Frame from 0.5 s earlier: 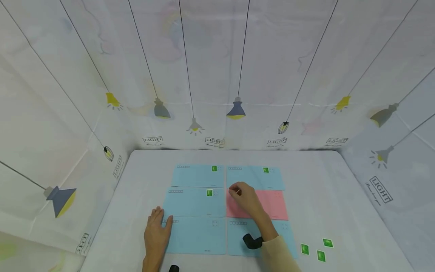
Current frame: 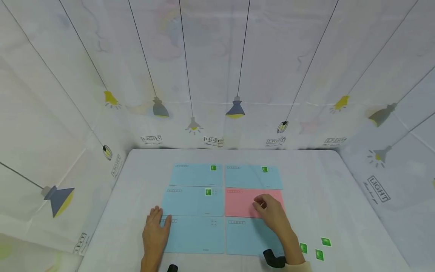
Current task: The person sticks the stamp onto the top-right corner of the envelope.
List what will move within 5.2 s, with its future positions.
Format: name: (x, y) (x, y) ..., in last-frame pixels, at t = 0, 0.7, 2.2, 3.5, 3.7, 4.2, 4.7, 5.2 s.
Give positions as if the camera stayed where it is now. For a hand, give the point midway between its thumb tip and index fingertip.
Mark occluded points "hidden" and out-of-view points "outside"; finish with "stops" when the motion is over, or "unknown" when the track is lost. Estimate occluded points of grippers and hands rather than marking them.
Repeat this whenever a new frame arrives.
green postage stamp: (304, 248) hidden (307, 247) (306, 247) (306, 247) (305, 247) (297, 233) (285, 213)
left hand: (172, 212) (172, 212) (172, 211) (223, 206) (231, 206) (235, 207) stops
right hand: (259, 201) (295, 226) (308, 244) (308, 244) (308, 244) (308, 244) (302, 228) (291, 208)

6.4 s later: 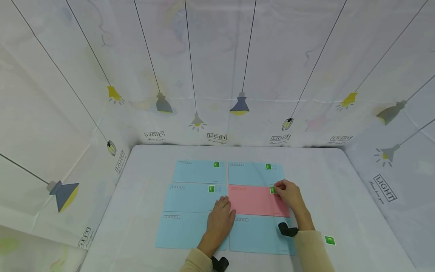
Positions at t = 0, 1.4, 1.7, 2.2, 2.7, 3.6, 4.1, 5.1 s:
left hand: (237, 205) (237, 205) (237, 205) (237, 204) (238, 200) (195, 222) (176, 235) (177, 237)
right hand: (279, 186) (279, 188) (280, 187) (290, 193) (299, 202) (317, 227) (322, 245) (321, 247)

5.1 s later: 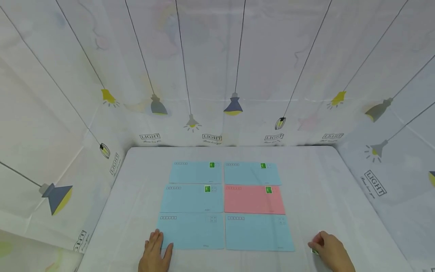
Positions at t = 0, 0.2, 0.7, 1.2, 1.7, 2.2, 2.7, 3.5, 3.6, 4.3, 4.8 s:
green postage stamp: (315, 250) (313, 252) (313, 248) (302, 231) (282, 221) (246, 212) (221, 211) (207, 218) stops
right hand: (315, 243) (314, 242) (314, 244) (308, 228) (287, 216) (252, 208) (228, 207) (214, 213) stops

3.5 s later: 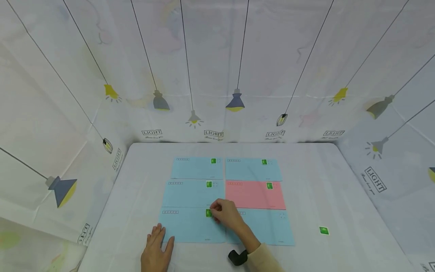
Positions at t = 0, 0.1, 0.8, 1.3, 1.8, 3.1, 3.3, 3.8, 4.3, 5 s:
right hand: (216, 208) (216, 208) (216, 209) (216, 210) (218, 208) (272, 211) (284, 214) (314, 219) (326, 223) (328, 226)

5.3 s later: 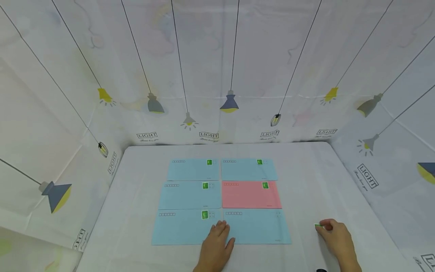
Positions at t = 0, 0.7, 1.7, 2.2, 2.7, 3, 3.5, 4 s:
green postage stamp: (318, 226) (318, 225) (319, 225) (318, 224) (315, 224) (313, 222) (309, 217) (293, 213)
right hand: (321, 224) (322, 224) (324, 223) (324, 224) (321, 222) (319, 221) (312, 212) (299, 208)

